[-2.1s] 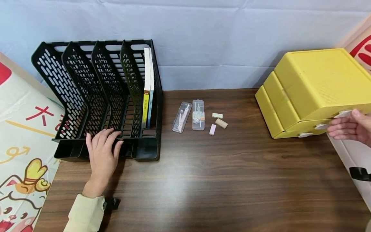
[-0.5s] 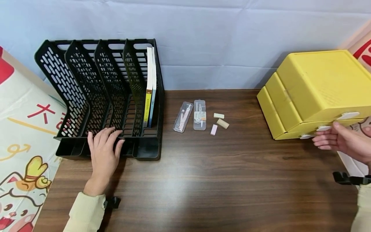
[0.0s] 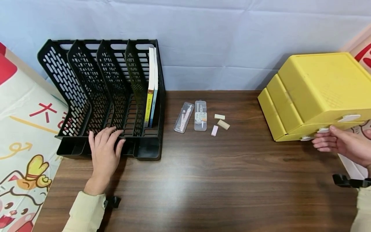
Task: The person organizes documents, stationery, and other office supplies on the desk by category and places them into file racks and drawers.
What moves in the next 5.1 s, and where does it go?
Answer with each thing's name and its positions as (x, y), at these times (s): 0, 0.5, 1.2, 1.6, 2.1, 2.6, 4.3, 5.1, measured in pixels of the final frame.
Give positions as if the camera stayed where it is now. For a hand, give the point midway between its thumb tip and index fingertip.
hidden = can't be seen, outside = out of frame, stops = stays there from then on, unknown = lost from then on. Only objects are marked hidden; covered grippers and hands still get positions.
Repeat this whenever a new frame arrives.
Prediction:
yellow plastic drawer with white handle: (321, 129) (321, 129) (327, 132) (329, 135) (331, 138) (331, 141) stops
right hand: (326, 132) (326, 133) (332, 141) (336, 146) (339, 152) (341, 157) (360, 172) (333, 148)

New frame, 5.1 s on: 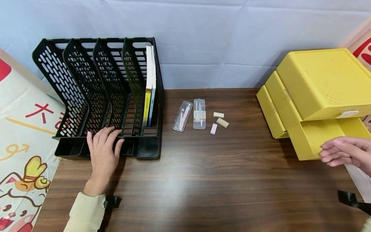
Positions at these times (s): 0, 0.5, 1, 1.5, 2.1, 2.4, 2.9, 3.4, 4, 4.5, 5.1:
tan eraser: (223, 122) (223, 122) (223, 122) (223, 122) (222, 122) (223, 123) (223, 124) (227, 124) (238, 128) (265, 130) (314, 131)
right hand: (333, 145) (273, 138) (242, 129) (234, 123) (228, 125) (229, 125) (228, 126) (233, 125) (244, 129) (271, 132) (321, 132)

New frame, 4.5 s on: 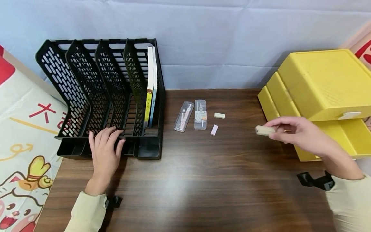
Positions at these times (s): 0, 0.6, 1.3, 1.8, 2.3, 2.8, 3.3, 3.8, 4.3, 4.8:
tan eraser: (265, 131) (315, 132) (321, 142) (318, 150) hidden hidden hidden hidden hidden hidden
right hand: (272, 132) (322, 133) (327, 143) (317, 152) (318, 151) (321, 141) (295, 134) (250, 134) (233, 130) (223, 129)

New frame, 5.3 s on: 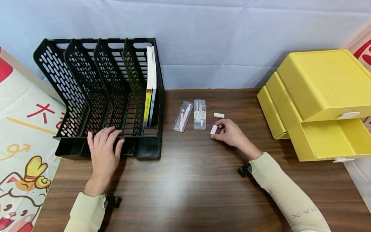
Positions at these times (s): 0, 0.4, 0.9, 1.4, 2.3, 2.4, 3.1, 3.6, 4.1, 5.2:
pale pink eraser: (214, 130) (214, 130) (215, 131) (225, 130) (272, 127) (279, 127) (314, 134) (324, 142) (317, 146) hidden
right hand: (218, 131) (218, 132) (220, 132) (230, 131) (276, 130) (284, 130) (316, 135) (325, 145) (318, 147) (315, 136)

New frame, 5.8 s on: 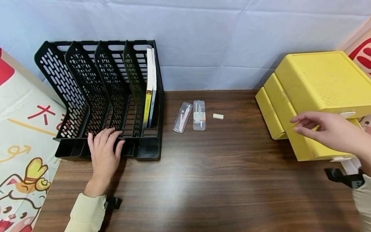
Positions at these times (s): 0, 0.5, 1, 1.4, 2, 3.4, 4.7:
cream white eraser: (218, 116) (218, 116) (218, 116) (218, 116) (217, 116) (229, 119) (292, 130)
right hand: (297, 126) (260, 120) (240, 119) (228, 117) (220, 117) (234, 121) (298, 130)

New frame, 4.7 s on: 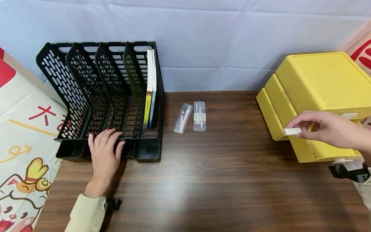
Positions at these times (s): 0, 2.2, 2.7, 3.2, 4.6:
cream white eraser: (293, 131) (313, 146) stops

